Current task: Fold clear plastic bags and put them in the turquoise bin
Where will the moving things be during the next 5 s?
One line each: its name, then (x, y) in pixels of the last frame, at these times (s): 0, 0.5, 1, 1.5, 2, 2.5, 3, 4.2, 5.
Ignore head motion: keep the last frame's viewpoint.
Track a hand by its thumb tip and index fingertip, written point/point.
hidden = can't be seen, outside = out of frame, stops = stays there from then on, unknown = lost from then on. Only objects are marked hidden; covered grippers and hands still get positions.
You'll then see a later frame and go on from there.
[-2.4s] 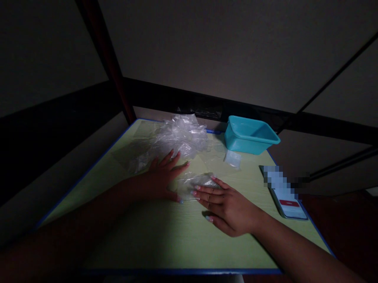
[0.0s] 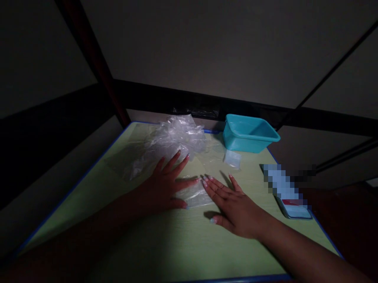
clear plastic bag: (194, 193) (201, 192) (202, 189) stops
left hand: (189, 210)/(199, 181) (187, 207)/(197, 182) (190, 234)/(211, 198) (186, 231)/(207, 202) (187, 232)/(207, 204) (188, 231)/(207, 197) (188, 232)/(204, 204) (186, 201)/(203, 189) (190, 203)/(204, 183)
right hand: (211, 222)/(204, 186) (218, 220)/(213, 182) (221, 230)/(209, 192) (225, 238)/(215, 192) (220, 218)/(210, 186) (218, 226)/(210, 185) (216, 218)/(209, 180) (227, 210)/(217, 200) (226, 213)/(213, 201)

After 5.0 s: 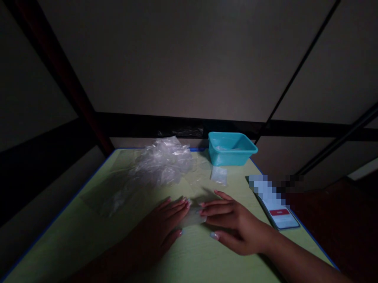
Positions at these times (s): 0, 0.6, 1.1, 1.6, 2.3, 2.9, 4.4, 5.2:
clear plastic bag: (191, 215) (195, 213) (197, 224) (197, 226) (196, 226) (195, 224) (199, 223) (199, 222)
left hand: (179, 233)/(192, 208) (176, 208)/(183, 202) (177, 214)/(178, 200) (182, 231)/(189, 218) (179, 226)/(192, 213) (178, 223)/(193, 212) (191, 222)/(198, 219) (191, 226)/(197, 220)
right hand: (214, 240)/(201, 227) (220, 199)/(211, 194) (214, 207)/(215, 213) (216, 222)/(211, 214) (214, 269)/(202, 255) (213, 262)/(199, 248) (216, 226)/(209, 217) (204, 240)/(209, 222)

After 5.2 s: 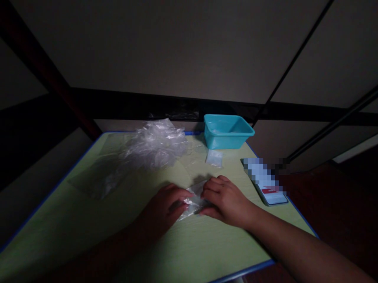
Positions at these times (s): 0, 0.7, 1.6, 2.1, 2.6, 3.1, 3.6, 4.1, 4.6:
clear plastic bag: (193, 201) (191, 201) (191, 200) (191, 199) (189, 199) (189, 199) (187, 199) stops
left hand: (184, 205)/(191, 200) (181, 196)/(190, 194) (184, 204)/(190, 200) (182, 202)/(189, 201) (181, 203)/(187, 203) (180, 201)/(184, 205) (175, 201)/(180, 201) (179, 224)/(185, 210) (179, 219)/(179, 211)
right hand: (198, 216)/(203, 201) (199, 217)/(204, 202) (202, 200)/(206, 203) (198, 211)/(203, 204) (197, 205)/(202, 207) (199, 214)/(198, 211) (199, 246)/(182, 205) (200, 245)/(182, 212) (199, 241)/(183, 204)

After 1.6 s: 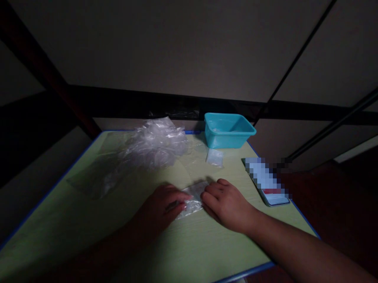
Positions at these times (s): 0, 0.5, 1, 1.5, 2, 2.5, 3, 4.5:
left hand: (184, 204)/(190, 200) (182, 203)/(189, 201) (181, 203)/(187, 203) (180, 201)/(184, 205) (175, 201)/(180, 201) (179, 224)/(185, 210) (179, 220)/(179, 211) (180, 235)/(196, 207)
right hand: (202, 200)/(206, 204) (198, 211)/(203, 204) (198, 205)/(202, 207) (200, 215)/(198, 211) (200, 248)/(182, 205) (200, 246)/(182, 212) (200, 242)/(183, 204) (208, 197)/(209, 195)

